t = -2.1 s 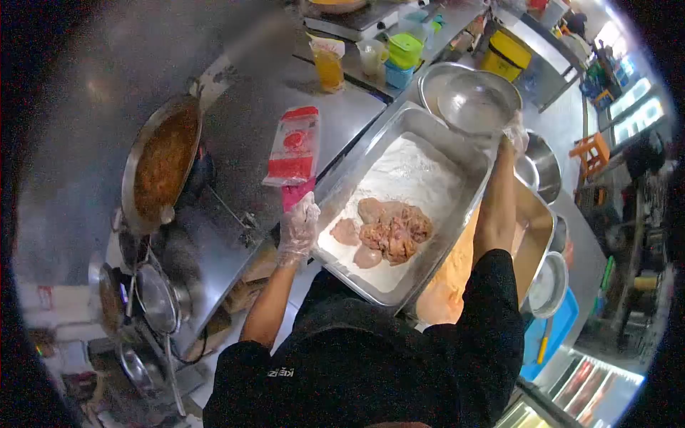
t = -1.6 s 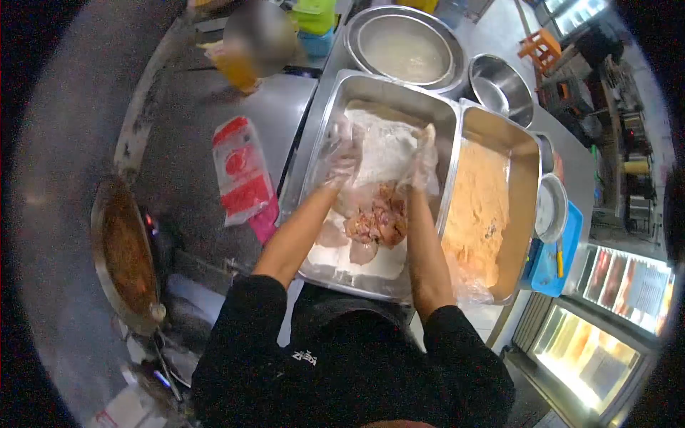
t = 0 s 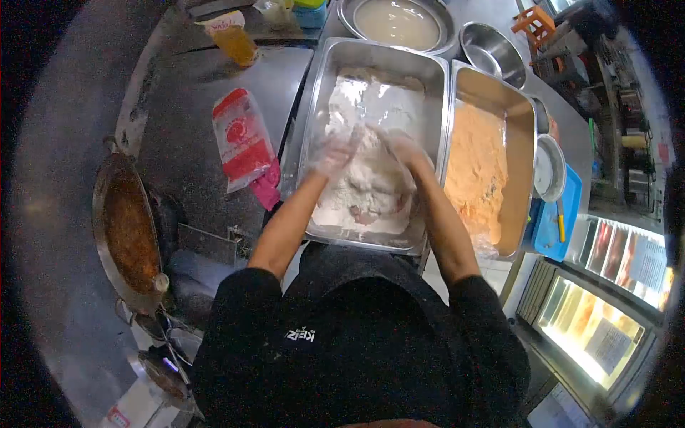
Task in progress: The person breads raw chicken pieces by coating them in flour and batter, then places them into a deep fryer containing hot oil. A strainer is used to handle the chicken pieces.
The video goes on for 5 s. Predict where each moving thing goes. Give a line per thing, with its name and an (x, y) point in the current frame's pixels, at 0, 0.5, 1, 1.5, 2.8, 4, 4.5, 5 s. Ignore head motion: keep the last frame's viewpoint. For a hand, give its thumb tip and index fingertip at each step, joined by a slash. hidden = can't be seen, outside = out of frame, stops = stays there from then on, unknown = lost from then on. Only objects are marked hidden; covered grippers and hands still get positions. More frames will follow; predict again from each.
pile of raw chicken pieces: (369, 193) (375, 201) (378, 204) (373, 198) (375, 206) (362, 192) (365, 190) (369, 185)
left hand: (356, 146)/(359, 135) (349, 164)/(358, 161) (379, 177)/(381, 167) (359, 171)/(356, 159) (375, 178)/(375, 175) (348, 162)/(342, 149) (358, 179)/(355, 155) (352, 162)/(347, 151)
right hand: (375, 147)/(378, 146) (378, 177)/(379, 173) (385, 154)/(381, 147) (380, 161)/(376, 162) (380, 163)/(382, 166) (391, 173)/(390, 165) (379, 177)/(384, 159) (373, 149)/(369, 137)

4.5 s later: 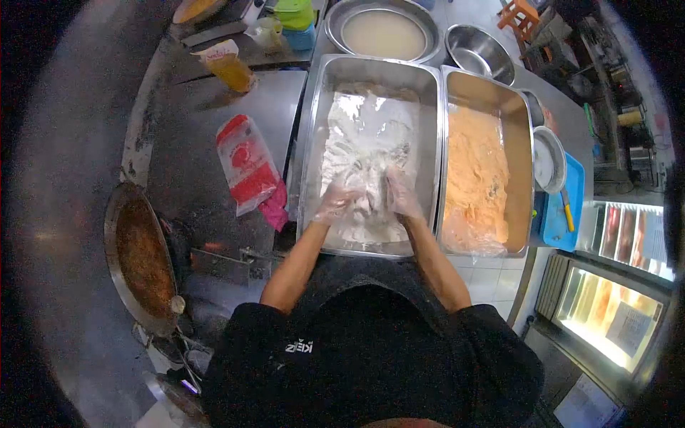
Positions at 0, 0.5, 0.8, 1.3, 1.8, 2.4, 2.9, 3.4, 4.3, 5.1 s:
pile of raw chicken pieces: (369, 201) (373, 197) (372, 206) (365, 202) (368, 203) (369, 208) (375, 206) (377, 208) (375, 217) (366, 196)
left hand: (362, 191)/(356, 168) (355, 176)/(349, 166) (356, 191)/(359, 177) (361, 181)/(358, 166) (354, 181)/(355, 177) (365, 190)/(367, 179) (377, 199)/(374, 198) (357, 197)/(358, 188) (366, 202)/(371, 200) (354, 167)/(350, 156)
right hand: (381, 188)/(385, 170) (375, 161)/(370, 150) (385, 186)/(382, 173) (373, 185)/(370, 173) (359, 179)/(355, 171) (371, 186)/(369, 171) (369, 181)/(374, 174) (378, 164)/(393, 153) (385, 192)/(388, 181) (362, 159)/(359, 162)

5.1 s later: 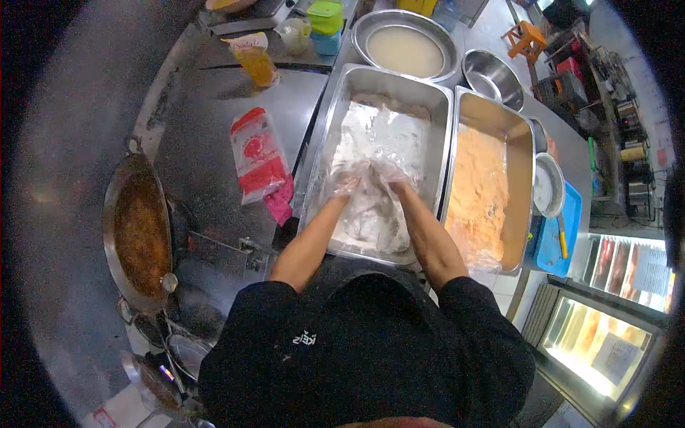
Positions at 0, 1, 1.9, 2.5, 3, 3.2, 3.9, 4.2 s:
pile of raw chicken pieces: (370, 200) (381, 208) (374, 207) (374, 220) (372, 214) (374, 213) (375, 214) (369, 209)
left hand: (362, 172)/(359, 161) (364, 192)/(364, 178) (354, 175)/(355, 169) (361, 226)/(341, 219) (356, 206)/(351, 203) (351, 197)/(354, 191) (349, 188)/(348, 176) (352, 192)/(350, 185)
right hand: (372, 164)/(368, 167) (401, 183)/(404, 187) (387, 155)/(383, 146) (390, 201)/(395, 201) (377, 199)/(371, 192) (380, 196)/(377, 188) (389, 186)/(393, 183) (378, 190)/(379, 187)

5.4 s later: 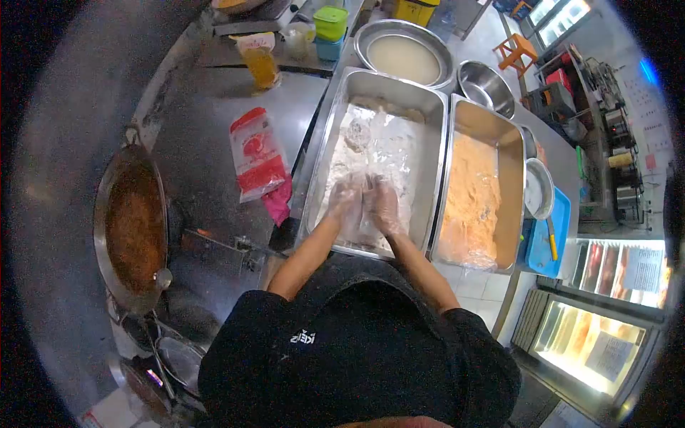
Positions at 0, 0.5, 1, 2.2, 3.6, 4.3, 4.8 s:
pile of raw chicken pieces: (363, 205) (372, 200) (377, 208) hidden hidden hidden hidden
flour-coated chicken piece: hidden hidden hidden (255, 338) (154, 405) hidden hidden
flour-coated chicken piece: hidden hidden hidden (373, 232) (145, 393) hidden hidden
left hand: (360, 191)/(356, 179) (369, 181)/(369, 177) (364, 161)/(362, 167) (258, 333)/(257, 330) (146, 407)/(145, 406) (242, 299)/(241, 293) (355, 199)/(349, 194)
right hand: (372, 184)/(375, 175) (375, 187)/(378, 185) (404, 187)/(403, 191) (380, 221)/(379, 208) (137, 397)/(132, 391) (331, 262)/(333, 252) (379, 214)/(383, 206)

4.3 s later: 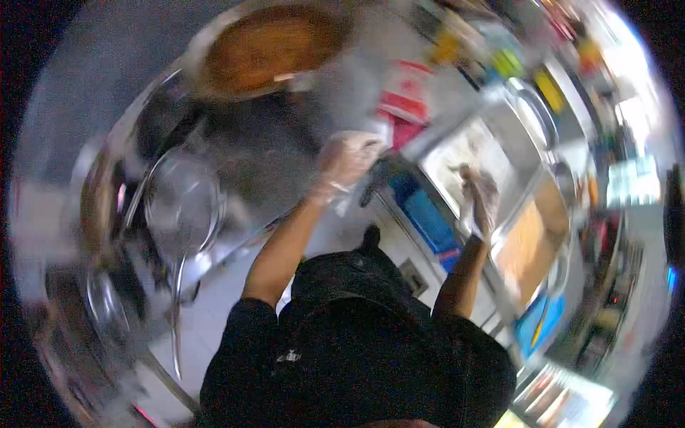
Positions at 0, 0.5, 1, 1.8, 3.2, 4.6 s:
flour-coated chicken piece: hidden hidden (426, 187) (448, 171) (73, 220) hidden
flour-coated chicken piece: hidden hidden (479, 210) (493, 199) (78, 182) hidden
left hand: (381, 145)/(380, 142) (445, 182)/(441, 176) (435, 186)/(429, 177) (464, 178)/(460, 177) (67, 210)/(66, 212) (459, 115)/(456, 112)
right hand: (464, 181)/(465, 178) (463, 201)/(466, 199) (491, 204)/(487, 208) (490, 193)/(493, 191) (75, 174)/(75, 164) (500, 160)/(501, 163)

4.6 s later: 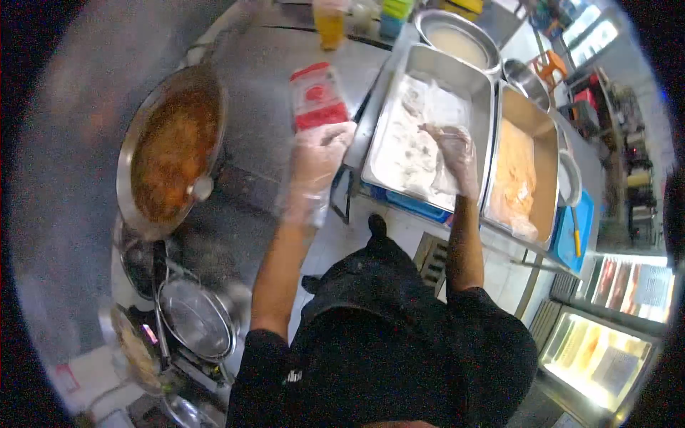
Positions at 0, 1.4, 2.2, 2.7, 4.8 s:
flour-coated chicken piece: hidden (423, 145) (416, 141) (142, 234) hidden
flour-coated chicken piece: hidden (440, 136) (451, 142) (251, 70) hidden
left hand: (344, 129)/(342, 124) (422, 132)/(419, 132) (420, 128)/(419, 132) (129, 224)/(147, 226) (398, 138)/(391, 135)
right hand: (432, 130)/(436, 130) (436, 131)/(437, 127) (449, 131)/(447, 130) (261, 89)/(260, 74) (442, 126)/(440, 126)

